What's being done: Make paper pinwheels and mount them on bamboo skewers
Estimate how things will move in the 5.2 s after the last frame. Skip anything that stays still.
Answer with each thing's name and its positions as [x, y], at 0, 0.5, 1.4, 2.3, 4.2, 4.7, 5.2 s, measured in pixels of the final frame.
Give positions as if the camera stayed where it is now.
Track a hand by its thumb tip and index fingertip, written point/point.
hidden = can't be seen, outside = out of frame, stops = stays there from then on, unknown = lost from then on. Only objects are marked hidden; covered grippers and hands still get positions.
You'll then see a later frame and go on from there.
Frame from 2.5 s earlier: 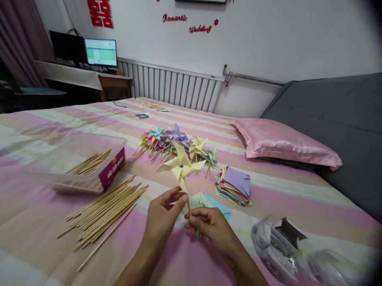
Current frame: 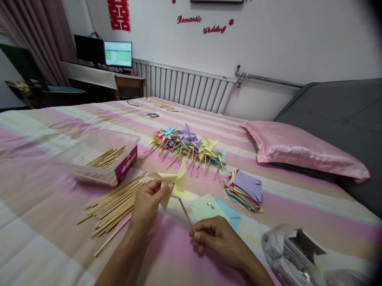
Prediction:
yellow paper pinwheel on a bamboo skewer: [175, 186] [174, 186] [177, 181] [179, 179] hidden [220, 151] [221, 150]
left hand: [176, 186]/[174, 182] [176, 187]/[172, 186] [169, 179]/[167, 173] [155, 174]/[152, 171] [149, 172]/[146, 169] [149, 173]/[146, 169] [157, 174]/[154, 168]

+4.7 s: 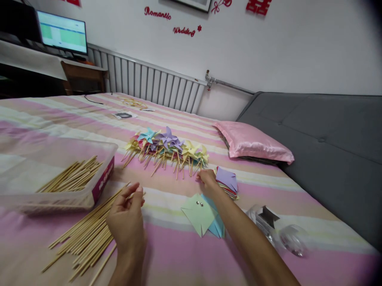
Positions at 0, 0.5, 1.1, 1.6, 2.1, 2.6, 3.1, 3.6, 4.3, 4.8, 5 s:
light green paper square: [199, 213] [199, 213] [199, 213] [199, 213] [199, 213] [199, 213] [199, 213] [199, 213] [200, 246] [210, 283] [206, 268]
small silver pin fastener: [202, 205] [202, 205] [202, 205] [202, 205] [202, 205] [202, 205] [202, 205] [202, 205] [204, 244] outside hidden
small silver pin fastener: [198, 203] [198, 203] [198, 203] [198, 203] [198, 203] [198, 203] [198, 203] [198, 203] [198, 236] [207, 272] hidden
left hand: [143, 188]/[137, 183] [153, 188]/[147, 181] outside/[165, 258] outside outside outside outside outside/[168, 285] outside outside outside/[188, 271]
right hand: [199, 166]/[200, 166] [252, 258]/[249, 242] outside outside outside unknown

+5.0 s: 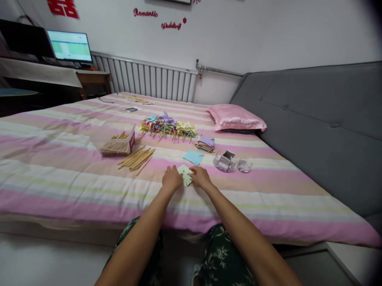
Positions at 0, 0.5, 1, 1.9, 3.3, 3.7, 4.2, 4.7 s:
small silver pin fastener: hidden hidden hidden [188, 172] hidden [188, 169] [197, 161] hidden
right hand: [191, 174]/[188, 169] [185, 171]/[182, 171] [189, 173]/[185, 173] [192, 173]/[188, 169] [186, 172]/[184, 173] [189, 169]/[188, 170] [199, 160]/[200, 161] [189, 172]/[189, 170]

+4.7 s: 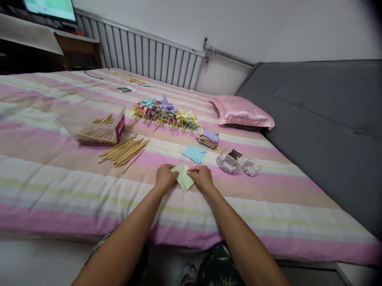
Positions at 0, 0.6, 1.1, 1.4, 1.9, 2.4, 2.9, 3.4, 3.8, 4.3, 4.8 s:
light green paper square: [184, 176] [185, 172] [180, 165] [183, 162] [181, 171] [176, 171] [180, 176] [182, 177] [182, 178] [181, 181] [181, 175]
small silver pin fastener: [188, 170] [197, 169] [205, 167] [210, 167] stops
left hand: [177, 173]/[177, 169] [177, 167]/[176, 163] [171, 163]/[168, 158] [174, 164]/[172, 163] [183, 167]/[183, 169] [177, 167]/[178, 164] [183, 171]/[185, 175] [184, 173]/[187, 178] [185, 172]/[188, 180] [186, 178]/[186, 178] [184, 171]/[184, 169]
right hand: [189, 173]/[189, 171] [211, 159]/[216, 161] [214, 150]/[206, 154] [188, 161]/[186, 159] [191, 162]/[189, 172] [198, 171]/[193, 160] [191, 183]/[190, 184] [188, 177]/[190, 182] [188, 177]/[191, 182] [185, 179]/[190, 183] [187, 171]/[193, 156]

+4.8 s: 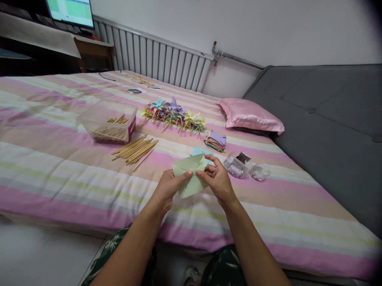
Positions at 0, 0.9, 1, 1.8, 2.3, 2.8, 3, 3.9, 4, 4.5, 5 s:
light green paper square: [192, 175] [181, 169] [184, 171] [188, 168] [189, 168] [190, 169] [191, 169] [196, 182] [196, 184] [187, 177] [182, 172]
left hand: [196, 171]/[195, 169] [182, 166]/[182, 162] [184, 168]/[185, 164] [191, 168]/[189, 168] [193, 169]/[192, 169] [192, 168]/[190, 166] [194, 169]/[192, 168] [198, 179]/[197, 179] [199, 180]/[197, 179] [189, 172]/[187, 170] [182, 168]/[181, 166]
right hand: [198, 171]/[204, 157] [194, 184]/[187, 176] [193, 182]/[189, 178] [195, 171]/[196, 174] [196, 171]/[197, 176] [194, 168]/[208, 159] [195, 166]/[207, 158] [198, 177]/[198, 162] [197, 178]/[197, 163] [205, 168]/[210, 154] [188, 185]/[183, 181]

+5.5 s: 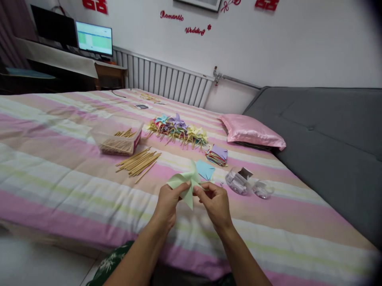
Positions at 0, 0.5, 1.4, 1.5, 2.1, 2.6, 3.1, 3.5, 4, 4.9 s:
light green paper square: [189, 184] [192, 182] [195, 185] [196, 185] [199, 194] [197, 200] [196, 198] [182, 184] [185, 183] [191, 181]
left hand: [192, 182]/[190, 180] [195, 184]/[194, 183] [198, 184]/[196, 180] [199, 185]/[196, 181] [198, 189]/[196, 195] [200, 198]/[198, 201] [197, 195]/[195, 198] [183, 181]/[181, 183] [188, 182]/[185, 185] [192, 184]/[190, 190]
right hand: [195, 188]/[194, 192] [196, 187]/[198, 192] [200, 183]/[212, 173] [201, 183]/[212, 173] [201, 190]/[204, 175] [199, 195]/[200, 177] [199, 192]/[203, 173] [194, 204]/[187, 196] [190, 194]/[187, 195] [196, 187]/[196, 191]

